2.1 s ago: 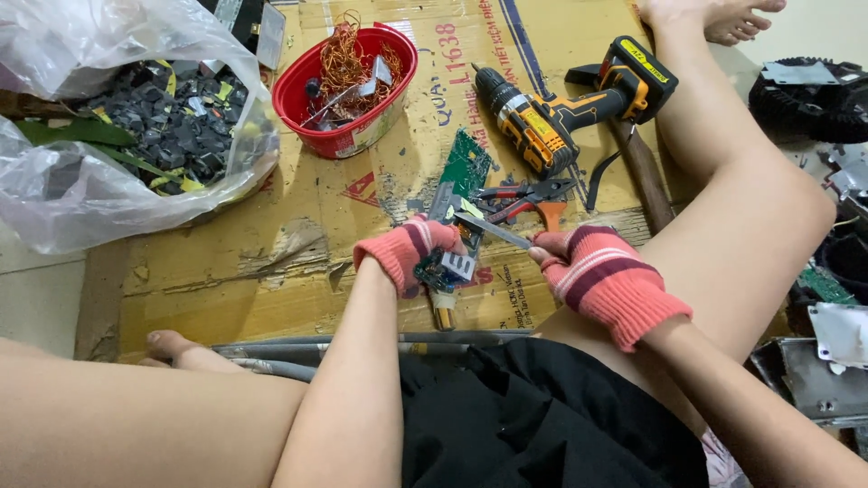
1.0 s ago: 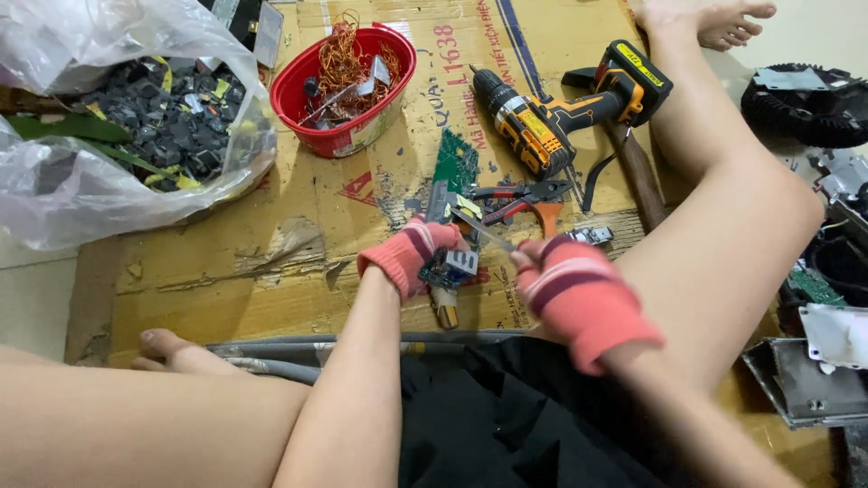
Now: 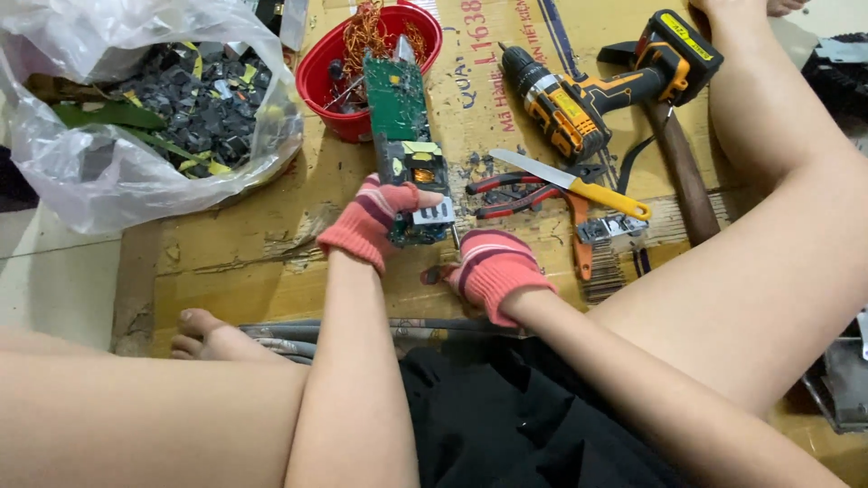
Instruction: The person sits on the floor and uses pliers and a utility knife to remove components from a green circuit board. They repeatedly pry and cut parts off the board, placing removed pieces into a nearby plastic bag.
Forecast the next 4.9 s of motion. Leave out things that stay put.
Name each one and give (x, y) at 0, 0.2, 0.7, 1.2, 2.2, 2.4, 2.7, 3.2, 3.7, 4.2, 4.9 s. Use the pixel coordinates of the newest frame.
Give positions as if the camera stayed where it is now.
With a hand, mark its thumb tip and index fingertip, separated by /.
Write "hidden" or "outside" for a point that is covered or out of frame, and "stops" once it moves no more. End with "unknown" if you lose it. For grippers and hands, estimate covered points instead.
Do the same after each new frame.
green circuit board: (408, 149) (427, 160) (518, 207) (500, 186) (464, 180) (468, 183) (465, 192) (466, 193) (463, 190) (462, 185) (457, 176)
wooden-handled screwdriver: (457, 244) (520, 214) (560, 236) (578, 231) (541, 247) (527, 246) (511, 247) (499, 248) (498, 240) (484, 233) (481, 221)
left hand: (431, 199)/(426, 182) (470, 214)/(433, 188) (528, 254)/(518, 239) (557, 226)/(503, 213) (506, 213)/(462, 201) (511, 215)/(456, 196) (514, 224)/(453, 197) (508, 224)/(454, 198) (497, 223)/(443, 195) (485, 217)/(439, 194) (481, 220)/(454, 202)
right hand: (472, 245)/(494, 234) (517, 228)/(529, 228) (547, 245)/(560, 227) (565, 237)/(575, 219) (532, 253)/(530, 235) (525, 257)/(521, 230) (517, 267)/(501, 243) (501, 265)/(495, 247) (500, 258)/(493, 239) (492, 250)/(483, 232) (486, 247)/(464, 202)

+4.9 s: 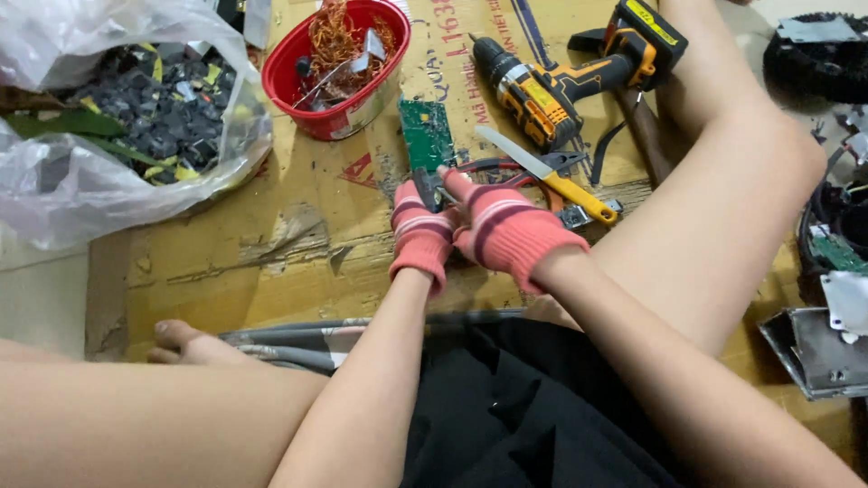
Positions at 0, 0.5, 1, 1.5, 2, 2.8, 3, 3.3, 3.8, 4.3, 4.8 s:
green circuit board: (433, 165) (426, 168) (429, 167) (422, 165) (423, 167) (440, 187) stops
wooden-handled screwdriver: (454, 206) hidden hidden hidden hidden (535, 230) (526, 229) (528, 222) (522, 227) stops
left hand: (459, 208)/(432, 192) (454, 201)/(432, 195) (451, 197)/(433, 197) (455, 197)/(433, 192) (457, 199)/(433, 188) (458, 192)/(401, 175) (458, 152)/(447, 125) (509, 148)/(502, 134) (488, 166)/(484, 157) (451, 152)/(458, 152) (442, 150)/(444, 146)
right hand: (460, 232)/(437, 189) (469, 224)/(424, 181) (479, 237)/(448, 201) (475, 224)/(464, 209) (456, 207)/(461, 204) (522, 199)/(509, 170) (506, 203)/(487, 159) (504, 197)/(487, 167) (497, 199)/(479, 169) (493, 198)/(478, 171) (492, 196)/(476, 162)

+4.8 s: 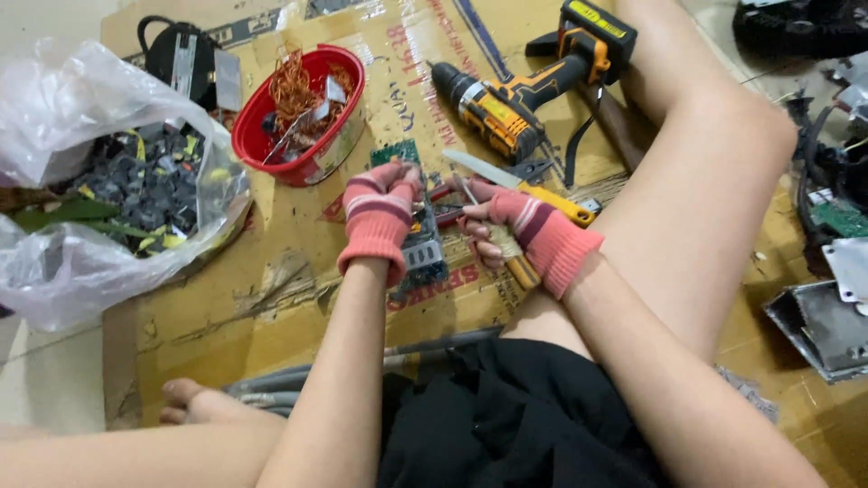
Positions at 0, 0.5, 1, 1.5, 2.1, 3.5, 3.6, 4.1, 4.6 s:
green circuit board: (418, 217) (418, 217) (418, 217) (402, 210) (400, 202) (435, 218) (432, 214) (437, 213) (440, 209)
wooden-handled screwdriver: (499, 237) (497, 237) (498, 234) (487, 227) (452, 230) (446, 254) (436, 252) (443, 252) (445, 247)
left hand: (412, 173)/(415, 168) (357, 164)/(341, 171) (221, 174)/(196, 180) (363, 216)/(350, 223) (423, 225)/(382, 214) (440, 261)/(406, 227) (441, 260)/(408, 227) (437, 256)/(408, 228) (437, 255)/(413, 232)
right hand: (465, 211)/(447, 179) (464, 209)/(448, 187) (468, 209)/(460, 194) (460, 215)/(466, 194) (450, 239)/(443, 226) (450, 257)/(438, 240) (438, 258)/(427, 241) (446, 258)/(437, 239) (447, 256)/(439, 244)

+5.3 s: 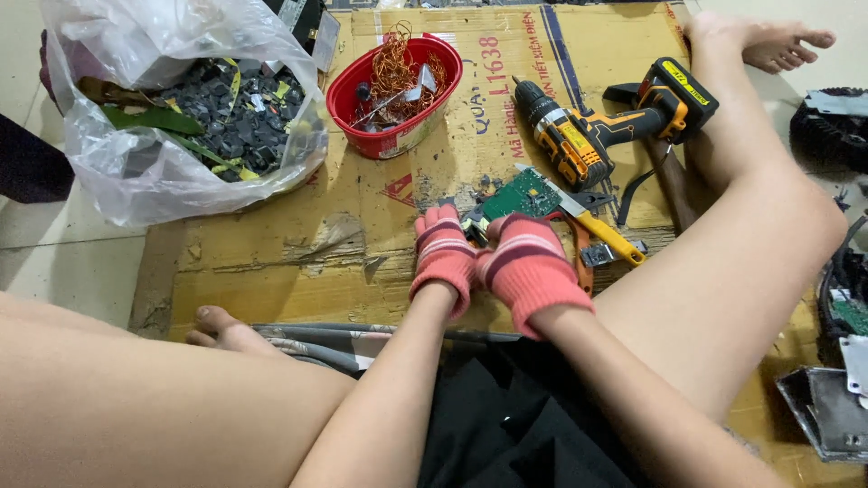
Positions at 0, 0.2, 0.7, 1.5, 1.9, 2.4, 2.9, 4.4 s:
wooden-handled screwdriver: (484, 241) (482, 243) (481, 236) (525, 256) (511, 259) (505, 250) hidden (514, 255)
left hand: (476, 252)/(453, 225) (478, 249)/(455, 223) (473, 248)/(454, 225) (494, 261)/(452, 217) (482, 266)/(458, 223) (474, 263)/(458, 222) (483, 240)/(459, 221) (494, 251)/(473, 224)
right hand: (497, 258)/(493, 245) (490, 263)/(486, 250) (495, 253)/(493, 239) (521, 263)/(520, 248) (506, 276)/(501, 252) (492, 280)/(486, 265) (490, 278)/(487, 272) (504, 265)/(499, 245)

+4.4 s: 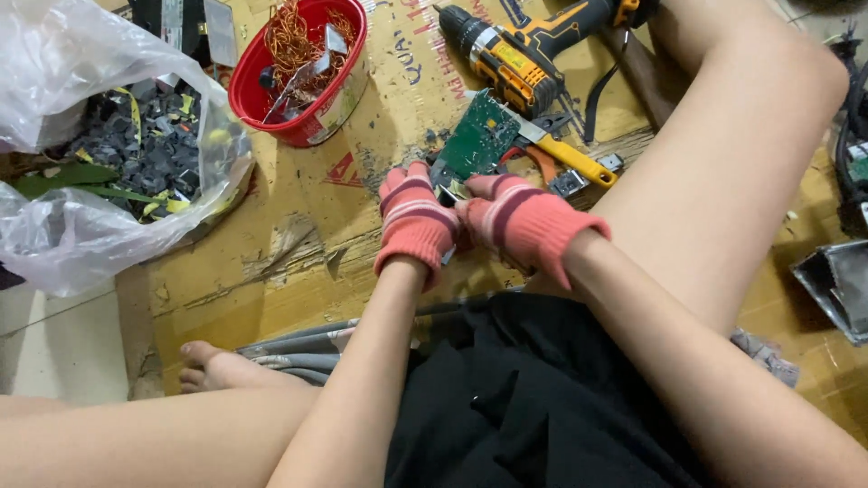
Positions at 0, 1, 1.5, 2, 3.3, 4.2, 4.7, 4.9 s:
green circuit board: (465, 160) (464, 168) hidden hidden hidden hidden hidden (477, 186)
wooden-handled screwdriver: (467, 205) (493, 213) (484, 229) (456, 226) hidden hidden hidden (557, 201)
right hand: (453, 220)/(452, 196) (485, 225)/(483, 199) (484, 251)/(476, 233) (449, 245)/(446, 227) (469, 204)/(465, 186) (470, 213)/(465, 193) (501, 160)/(494, 141) (528, 144)/(519, 121)

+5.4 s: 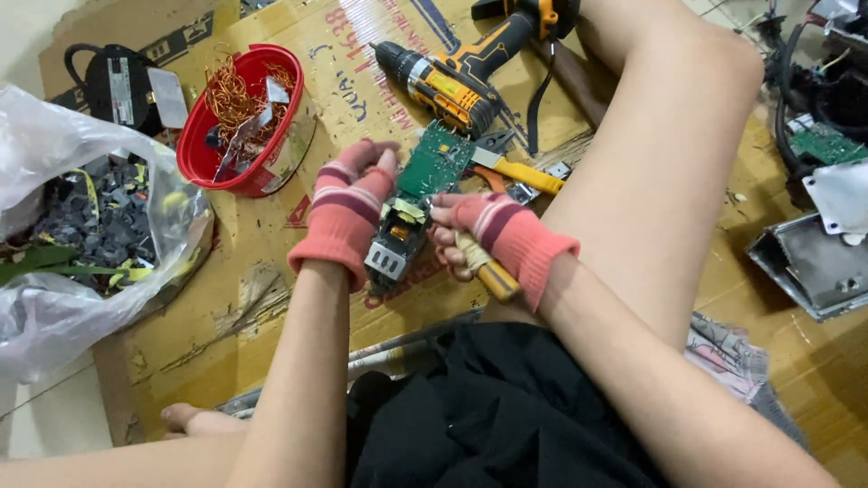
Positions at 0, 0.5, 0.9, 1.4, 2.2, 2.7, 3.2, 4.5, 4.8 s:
green circuit board: (416, 201) (416, 201) (416, 201) (416, 201) (416, 201) (416, 201) (416, 201) (442, 192) (435, 199)
wooden-handled screwdriver: (472, 251) (467, 263) (475, 248) (480, 231) (471, 236) (471, 234) (464, 229) (457, 220) (442, 230)
left hand: (393, 163)/(398, 150) (441, 187)/(435, 184) (420, 203)/(418, 192) (340, 182)/(338, 178) (200, 245)/(195, 253) (201, 237)/(185, 233) (73, 197)/(57, 203) (413, 238)/(370, 186) (420, 242)/(387, 201)
right hand: (432, 209)/(423, 205) (428, 220)/(419, 218) (438, 209)/(419, 206) (446, 189)/(447, 200) (448, 203)/(440, 207) (444, 205)/(436, 210) (438, 204)/(432, 214) (446, 232)/(446, 211) (442, 241)/(436, 218)

